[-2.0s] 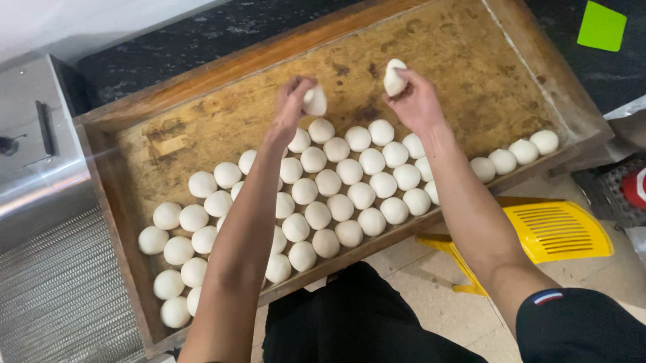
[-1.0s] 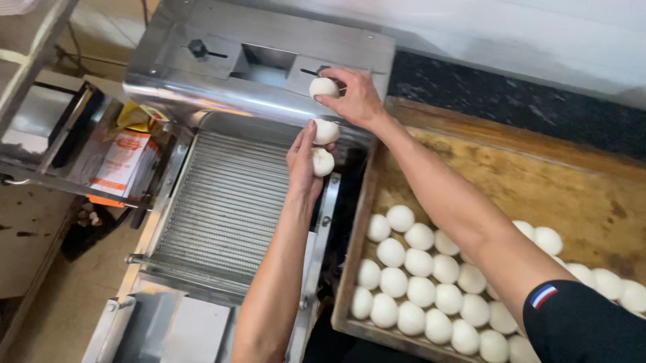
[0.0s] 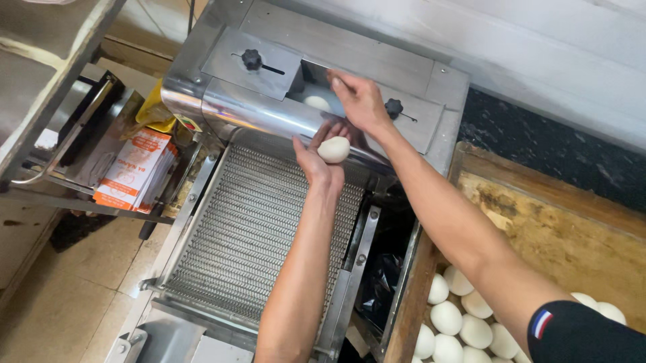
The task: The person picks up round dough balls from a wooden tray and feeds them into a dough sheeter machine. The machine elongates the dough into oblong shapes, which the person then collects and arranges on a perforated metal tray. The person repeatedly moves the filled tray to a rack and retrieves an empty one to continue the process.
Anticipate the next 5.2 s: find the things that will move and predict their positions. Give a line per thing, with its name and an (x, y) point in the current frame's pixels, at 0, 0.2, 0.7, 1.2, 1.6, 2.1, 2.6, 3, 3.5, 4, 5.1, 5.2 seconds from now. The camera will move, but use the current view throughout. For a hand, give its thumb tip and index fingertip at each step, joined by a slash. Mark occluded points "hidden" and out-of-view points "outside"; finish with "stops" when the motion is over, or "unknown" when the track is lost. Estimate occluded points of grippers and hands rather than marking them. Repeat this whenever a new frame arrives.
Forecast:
round dough ball: (333, 149) (340, 129) (312, 107) hidden hidden hidden hidden hidden hidden hidden hidden hidden
left hand: (290, 138)/(327, 122) (295, 122)/(326, 106) (269, 191)/(296, 173) outside outside outside outside outside outside outside outside outside
right hand: (332, 81)/(329, 71) (343, 140)/(343, 117) (364, 89)/(363, 79) outside outside outside outside outside outside outside outside outside

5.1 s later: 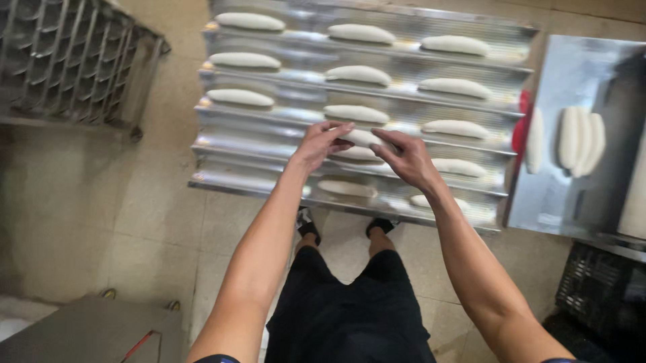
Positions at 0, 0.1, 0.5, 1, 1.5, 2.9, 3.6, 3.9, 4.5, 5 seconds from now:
oblong dough piece: (360, 138) (305, 141) (244, 137) (241, 136) (241, 136) (241, 136) (241, 136) (241, 136) (241, 136) hidden
oblong dough piece: (597, 141) (597, 141) (597, 141) (597, 141) (630, 132) (230, 179) hidden hidden hidden hidden
perforated metal baguette tray: hidden hidden hidden hidden hidden outside outside outside outside (133, 86)
left hand: (349, 127)/(350, 127) (290, 130)/(294, 132) (225, 127)/(218, 127) (418, 110)/(419, 109) (512, 142)/(509, 139) (130, 135)/(141, 133) outside outside outside/(24, 104) (108, 129)/(138, 140)
right hand: (373, 149)/(374, 131) (315, 151)/(316, 133) (262, 149)/(265, 134) (582, 137)/(587, 136) (619, 128)/(644, 122) (183, 128)/(183, 119) outside (15, 36)/(37, 44) (122, 61)/(132, 65) (312, 123)/(322, 135)

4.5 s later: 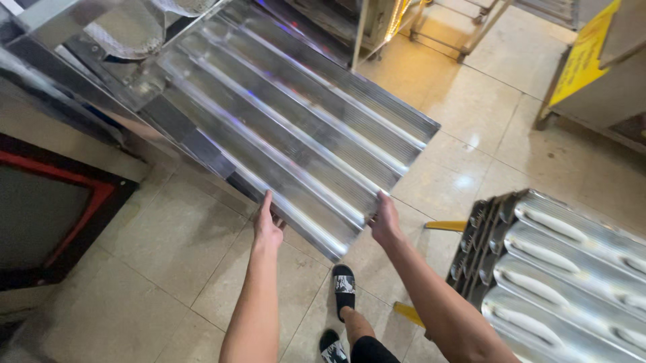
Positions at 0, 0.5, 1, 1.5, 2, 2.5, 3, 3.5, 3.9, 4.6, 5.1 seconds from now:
perforated metal baguette tray: (293, 131) (473, 257) outside outside outside stops
left hand: (268, 192)/(272, 194) (372, 260)/(373, 270) outside outside outside outside outside outside outside outside outside
right hand: (382, 193)/(376, 194) (626, 350)/(606, 353) outside outside outside outside outside outside outside outside outside

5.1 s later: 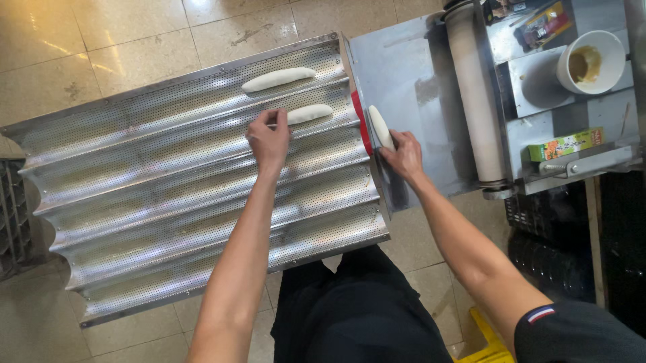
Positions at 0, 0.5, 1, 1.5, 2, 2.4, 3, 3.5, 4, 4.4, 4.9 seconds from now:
oblong dough piece: (381, 128) (380, 125) (316, 154) (315, 161) hidden hidden hidden hidden hidden hidden hidden
left hand: (283, 111)/(283, 115) (336, 108)/(356, 116) (305, 148)/(302, 147) (403, 127)/(395, 127) outside outside outside outside outside outside outside
right hand: (384, 145)/(390, 131) (401, 119)/(386, 132) (331, 155)/(330, 139) (479, 147)/(475, 134) outside outside outside outside outside outside outside

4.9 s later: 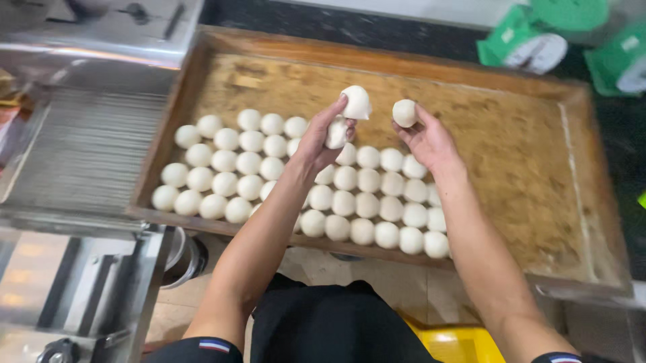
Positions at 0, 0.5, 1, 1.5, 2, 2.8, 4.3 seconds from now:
round dough ball: (405, 113) (123, 21) (78, 19) hidden hidden hidden hidden
round dough ball: (337, 133) (107, 86) (97, 69) (117, 62) (85, 9) hidden hidden
round dough ball: (354, 103) (94, 53) (79, 42) (71, 12) hidden hidden hidden
round dough ball: (488, 252) (488, 252) (488, 252) (488, 252) (488, 252) (488, 252) (583, 222)
round dough ball: hidden hidden hidden hidden hidden (419, 185) (475, 225)
left hand: (341, 97)/(354, 97) (88, 54)/(114, 55) (77, 50)/(100, 46) (90, 55)/(117, 43) (67, 44)/(96, 39) (313, 90)/(329, 93) (462, 243)/(474, 224)
right hand: (418, 106)/(408, 103) (125, 26)/(129, 6) (81, 0)/outside (80, 12)/(83, 1) (87, 20)/(92, 4) (336, 86)/(337, 80) (594, 228)/(587, 208)

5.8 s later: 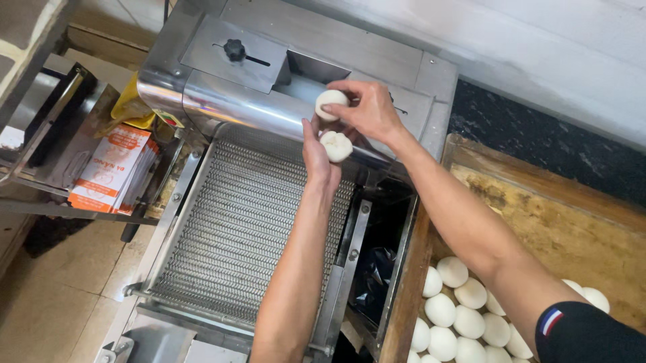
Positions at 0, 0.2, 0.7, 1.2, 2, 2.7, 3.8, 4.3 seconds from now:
round dough ball: (336, 146) (333, 150) (327, 88) hidden hidden hidden hidden hidden
round dough ball: (331, 105) (307, 90) hidden hidden hidden hidden hidden hidden
left hand: (303, 123)/(326, 108) (288, 132)/(324, 117) (282, 133)/(296, 113) (274, 222)/(293, 204) outside outside outside outside
right hand: (328, 109)/(331, 87) (305, 76)/(309, 58) (323, 96)/(327, 78) (382, 154)/(374, 139) outside outside outside outside

